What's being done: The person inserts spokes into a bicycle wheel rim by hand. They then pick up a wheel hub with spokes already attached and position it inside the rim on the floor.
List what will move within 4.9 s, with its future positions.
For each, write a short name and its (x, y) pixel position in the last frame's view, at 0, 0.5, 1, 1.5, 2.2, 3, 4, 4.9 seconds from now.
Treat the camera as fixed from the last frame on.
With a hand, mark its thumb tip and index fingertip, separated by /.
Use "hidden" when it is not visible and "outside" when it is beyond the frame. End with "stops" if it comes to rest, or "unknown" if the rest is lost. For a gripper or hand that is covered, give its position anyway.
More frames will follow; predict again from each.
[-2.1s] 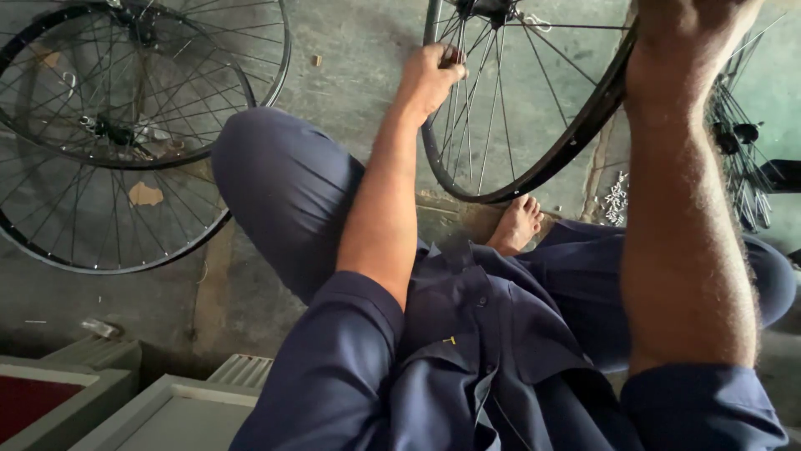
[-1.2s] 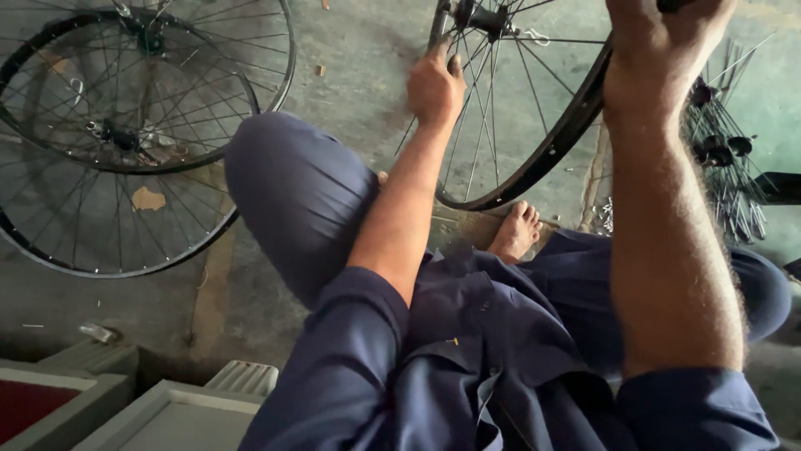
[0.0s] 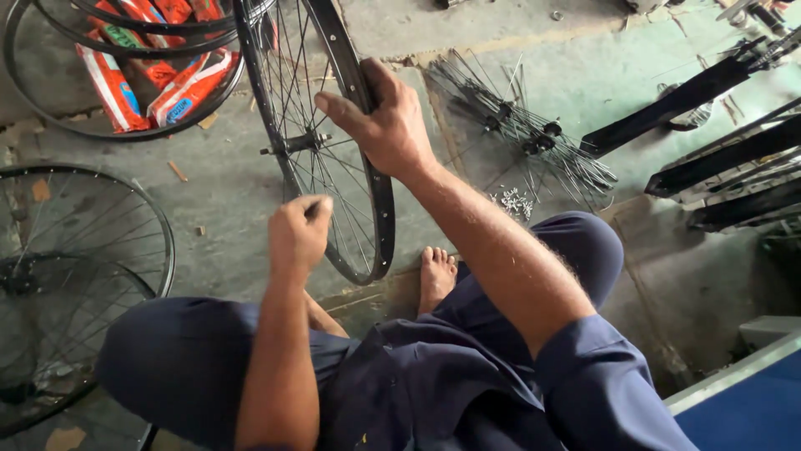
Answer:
black bicycle wheel with partly laced spokes: (315, 135) (318, 127) (304, 144) (296, 169) stops
left hand: (326, 199)/(321, 205) (362, 195)/(368, 190) (361, 196)/(359, 191) (341, 188)/(341, 183) (340, 186)/(339, 181) (344, 193)/(344, 179) (334, 182)/(330, 171) (327, 185)/(318, 181)
right hand: (319, 101)/(356, 97) (344, 64)/(351, 66) (412, 235)/(405, 228) (408, 237)/(400, 233) (401, 212)/(396, 208) (360, 201)/(361, 201) (395, 240)/(388, 233) (379, 171)/(376, 173)

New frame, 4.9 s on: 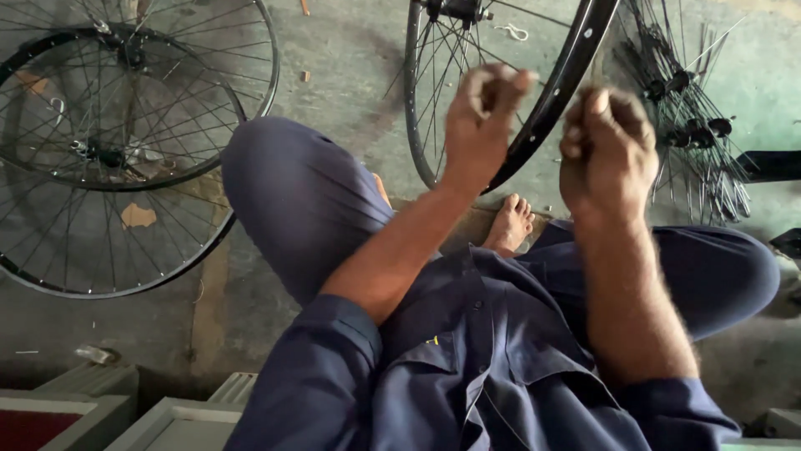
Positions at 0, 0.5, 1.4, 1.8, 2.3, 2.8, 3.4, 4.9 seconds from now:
left hand: (524, 86)/(509, 75) (525, 108)/(530, 109) (529, 96)/(535, 90) (530, 102)/(536, 91) (531, 101)/(535, 89) (522, 94)/(523, 72) (543, 87)/(542, 71) (452, 36)/(454, 39)
right hand: (595, 100)/(589, 101) (637, 25)/(631, 28) (547, 132)/(554, 119) (545, 123)/(585, 109) (586, 88)/(591, 94) outside/(590, 7) outside unknown

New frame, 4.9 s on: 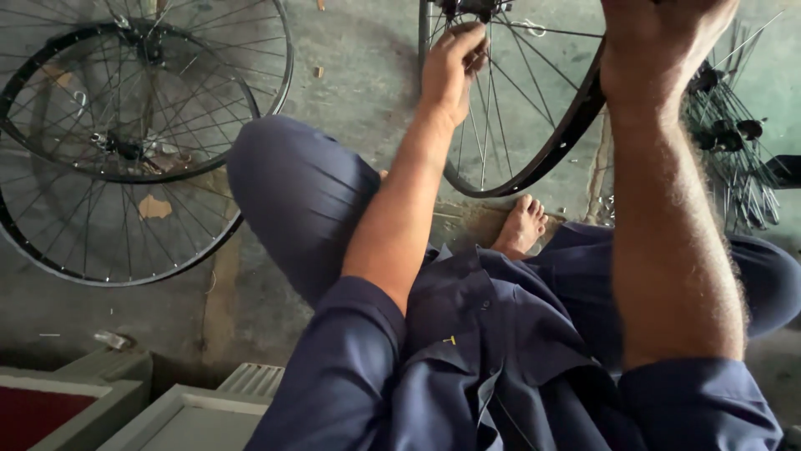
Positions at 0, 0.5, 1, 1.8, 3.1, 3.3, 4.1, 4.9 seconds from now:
black bicycle wheel with partly laced spokes: (511, 43) (515, 41) (521, 40) (515, 49) (517, 50) (519, 49) (516, 53) (497, 61)
left hand: (477, 31)/(479, 34) (522, 83)/(501, 93) (550, 118)/(551, 112) (551, 99)/(548, 93) (550, 107)/(547, 88) (552, 107)/(549, 88) (559, 84)/(559, 59) (552, 46)/(552, 51)

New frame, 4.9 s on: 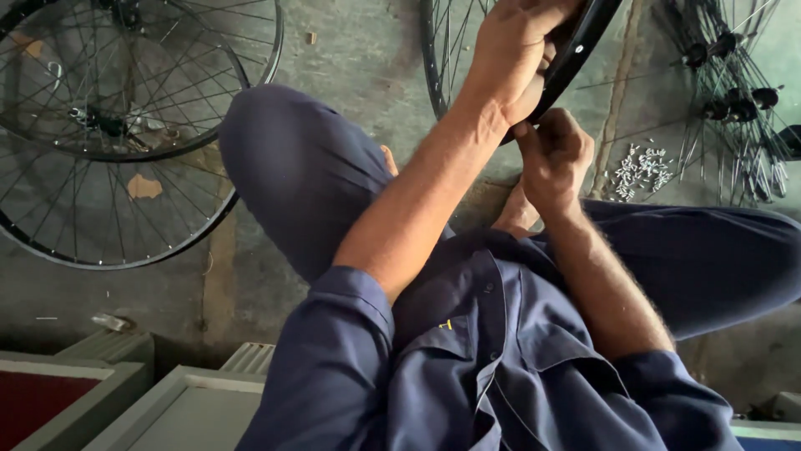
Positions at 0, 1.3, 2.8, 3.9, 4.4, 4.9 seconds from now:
black bicycle wheel with partly laced spokes: (507, 20) (508, 4) outside (549, 8) (548, 4) (547, 1)
left hand: (568, 2)/(567, 8) outside (586, 66)/(586, 58) (598, 58)/(598, 47) (597, 58)/(597, 48) (593, 57)/(595, 35)
right hand: (520, 124)/(525, 126) (492, 158)/(510, 145) unknown

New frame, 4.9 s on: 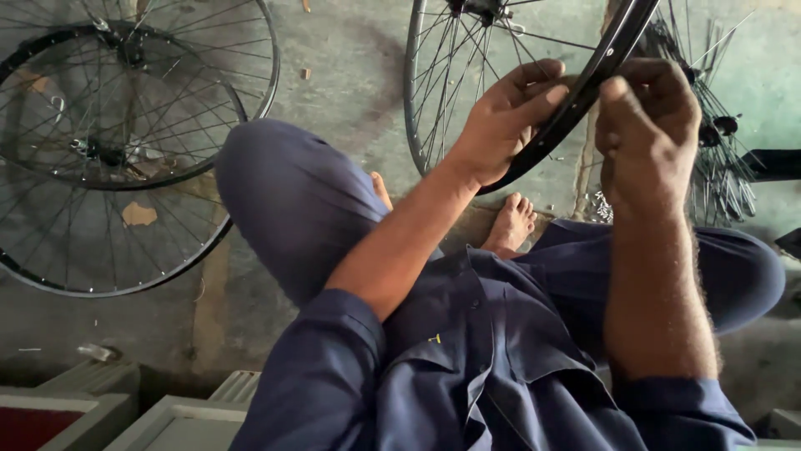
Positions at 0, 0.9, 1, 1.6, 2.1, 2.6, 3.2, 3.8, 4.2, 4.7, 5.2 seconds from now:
black bicycle wheel with partly laced spokes: (513, 43) (507, 40) (503, 38) (500, 40) (496, 37) (488, 38) (493, 30) (497, 33) stops
left hand: (557, 91)/(558, 71) (559, 86)/(559, 68) (561, 87)/(558, 71) (556, 78)/(550, 73) (467, 65)/(455, 67) (475, 43)/(473, 76) (519, 87)/(512, 83) (540, 84)/(536, 75) (537, 80)/(532, 73) stops
right hand: (598, 91)/(614, 83) (582, 45)/(613, 42) (581, 46)/(612, 43) (566, 42)/(598, 52) (568, 45)/(598, 41) (566, 44)/(590, 29) outside (561, 142)/(558, 131) (572, 133)/(568, 141) (559, 110)/(563, 105) (563, 112)/(567, 105)

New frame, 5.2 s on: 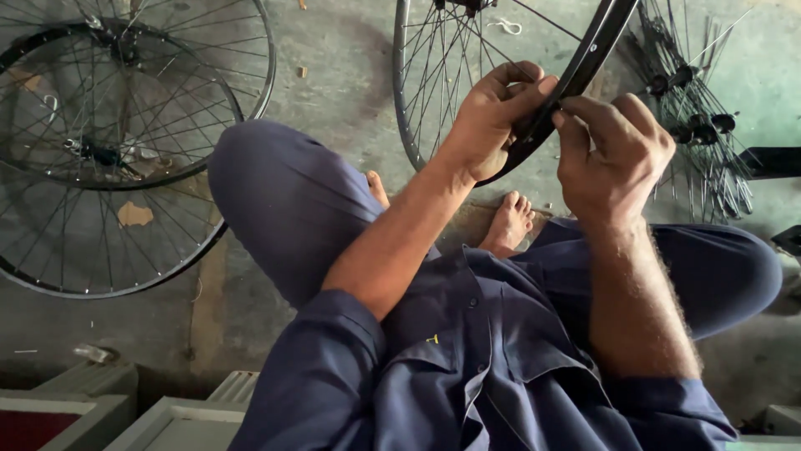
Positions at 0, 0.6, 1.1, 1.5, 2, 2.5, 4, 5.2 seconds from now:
black bicycle wheel with partly laced spokes: (501, 38) (500, 33) (490, 24) (493, 23) (493, 22) (487, 23) (491, 19) (485, 26)
left hand: (545, 81)/(540, 78) (542, 79)/(538, 72) (534, 65)/(533, 44) (539, 64)/(534, 45) (538, 61)/(531, 39) (531, 59)/(527, 41) (530, 78)/(539, 81) (533, 73)/(539, 65)
right hand: (565, 116)/(569, 109) (564, 103)/(585, 92) (557, 123)/(564, 125) (543, 151)/(545, 134) (550, 141)/(548, 132) (561, 123)/(564, 122) outside (549, 104)/(554, 97)

